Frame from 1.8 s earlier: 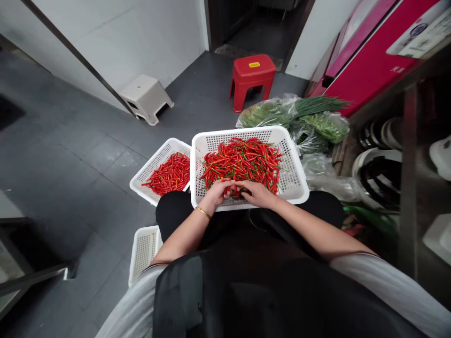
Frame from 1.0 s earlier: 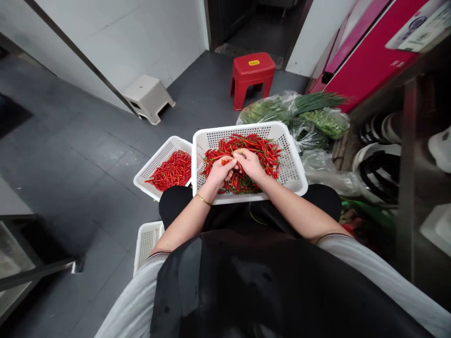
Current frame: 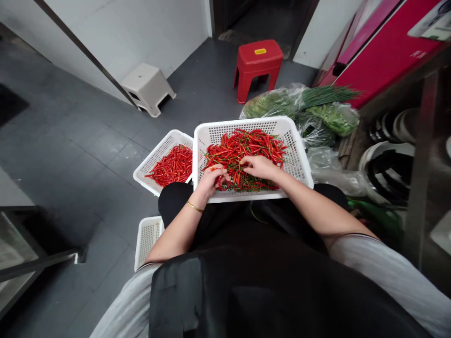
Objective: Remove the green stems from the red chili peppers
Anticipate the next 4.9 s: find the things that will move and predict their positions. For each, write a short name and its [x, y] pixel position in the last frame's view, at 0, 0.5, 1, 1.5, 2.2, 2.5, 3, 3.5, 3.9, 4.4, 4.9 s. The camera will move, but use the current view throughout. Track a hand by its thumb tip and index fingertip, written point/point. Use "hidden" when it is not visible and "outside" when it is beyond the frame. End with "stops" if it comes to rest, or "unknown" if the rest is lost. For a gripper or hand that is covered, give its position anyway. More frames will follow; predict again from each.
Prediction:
handful of red chili peppers: [220, 177] [224, 166] [235, 171] [234, 172] [226, 164] [231, 170] [232, 167] [216, 175] [228, 164] [234, 169] [239, 169]
left hand: [228, 170]/[222, 173] [239, 169]/[226, 171] [238, 178]/[236, 177] [234, 178]/[235, 176] [240, 164]/[230, 170] [245, 172]/[235, 174] [246, 172]/[237, 174] [219, 171]/[221, 171] [244, 168]/[233, 165] [247, 175]/[242, 172] [249, 176]/[246, 173]
right hand: [239, 170]/[238, 168] [247, 168]/[244, 169] [243, 168]/[244, 167] [247, 165]/[246, 167] [233, 171]/[235, 179] [237, 182]/[241, 187] [243, 164]/[251, 175] [244, 185]/[242, 187] [244, 160]/[244, 168] [260, 191]/[263, 190] [254, 174]/[259, 179]

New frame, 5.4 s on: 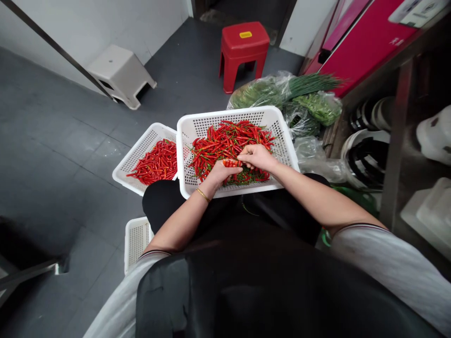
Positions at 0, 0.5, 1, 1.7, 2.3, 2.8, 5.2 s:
handful of red chili peppers: [232, 163] [222, 166] [218, 165] hidden hidden hidden hidden
left hand: [243, 171]/[239, 168] [233, 175]/[227, 175] [230, 169]/[226, 169] unknown
right hand: [237, 156]/[242, 160] [250, 165]/[253, 166] [235, 159]/[237, 171] [264, 179]/[265, 174] [247, 162]/[249, 161] [250, 161]/[252, 165] [239, 169]/[240, 168]

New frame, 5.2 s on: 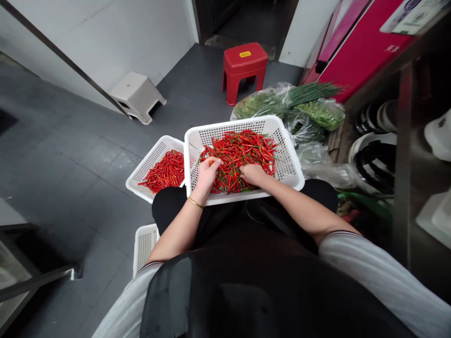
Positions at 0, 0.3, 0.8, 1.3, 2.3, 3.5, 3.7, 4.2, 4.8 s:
handful of red chili peppers: hidden [233, 164] [208, 162] [228, 166] [229, 165] [217, 170] [223, 173] [225, 171] [215, 174]
right hand: [242, 175]/[243, 174] [238, 156]/[242, 159] [238, 171]/[239, 164] [234, 161]/[234, 162] [238, 162]/[239, 164] [229, 175]/[228, 175] [234, 166]/[235, 168] [237, 165]/[238, 168] [247, 184]/[246, 185]

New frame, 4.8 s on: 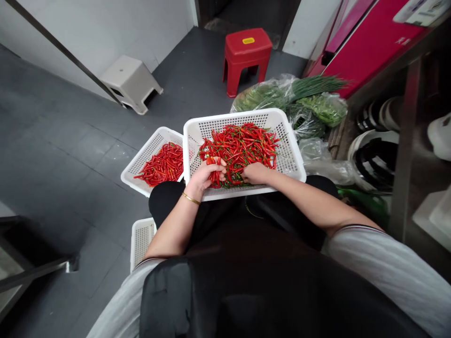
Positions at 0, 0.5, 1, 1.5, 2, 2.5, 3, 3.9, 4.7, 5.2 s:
handful of red chili peppers: [215, 169] [223, 167] [227, 151] [237, 158] [207, 158] [227, 160] [235, 157] [232, 162] [224, 155] [236, 162]
left hand: [223, 168]/[220, 165] [230, 171]/[224, 168] [242, 153]/[233, 150] [244, 166]/[237, 165] [221, 159]/[216, 162] [243, 165]/[236, 166] [243, 165]/[237, 164] [243, 162]/[237, 164] [232, 148]/[232, 153] [241, 161]/[237, 163]
right hand: [246, 180]/[245, 181] [246, 164]/[250, 167] [230, 155]/[234, 154] [246, 142]/[239, 149] [233, 173]/[232, 174] [248, 169]/[254, 166] [249, 162]/[248, 171] [241, 161]/[243, 160] [238, 165]/[243, 177] [239, 202]/[246, 201]

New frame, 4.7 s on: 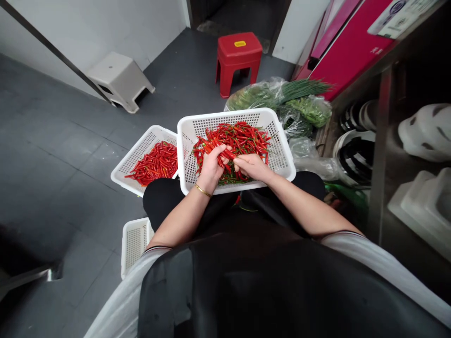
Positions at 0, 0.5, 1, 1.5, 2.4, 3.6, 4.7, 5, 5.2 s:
handful of red chili peppers: [219, 152] [231, 158] [216, 158] [220, 163] [221, 164] hidden hidden hidden hidden
left hand: [227, 145]/[227, 150] [235, 157]/[232, 159] [227, 160]/[225, 155] [230, 162]/[229, 161] [230, 166]/[226, 163] unknown
right hand: [233, 161]/[238, 173] [234, 197]/[241, 196] [251, 174]/[253, 174] [235, 165]/[243, 166] [244, 175]/[246, 175] [227, 171]/[230, 169] [233, 166]/[236, 168] [236, 151]/[238, 152] [237, 151]/[239, 153]

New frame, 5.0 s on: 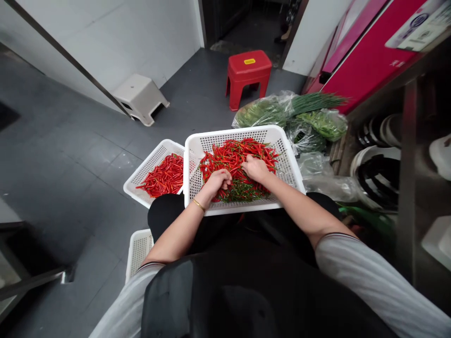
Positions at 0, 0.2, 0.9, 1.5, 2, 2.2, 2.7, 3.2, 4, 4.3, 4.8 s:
handful of red chili peppers: hidden hidden [237, 173] [233, 184] [213, 181] [208, 175] [233, 178] [235, 188] [210, 184] [207, 171] [227, 189]
left hand: [231, 177]/[231, 178] [237, 172]/[237, 171] [239, 177]/[236, 182] [239, 189]/[236, 192] [219, 175]/[220, 181] [215, 172]/[215, 174] [240, 182]/[237, 181] [237, 191]/[237, 190] [221, 179]/[217, 180] [218, 172]/[218, 171] [238, 195]/[231, 195]
right hand: [243, 167]/[244, 167] [244, 167]/[245, 169] [243, 166]/[241, 176] [240, 184]/[239, 184] [235, 174]/[230, 173] [232, 167]/[232, 169] [235, 172]/[239, 175] [238, 184]/[240, 186] [241, 182]/[246, 175] [235, 171]/[238, 171] [234, 190]/[235, 191]

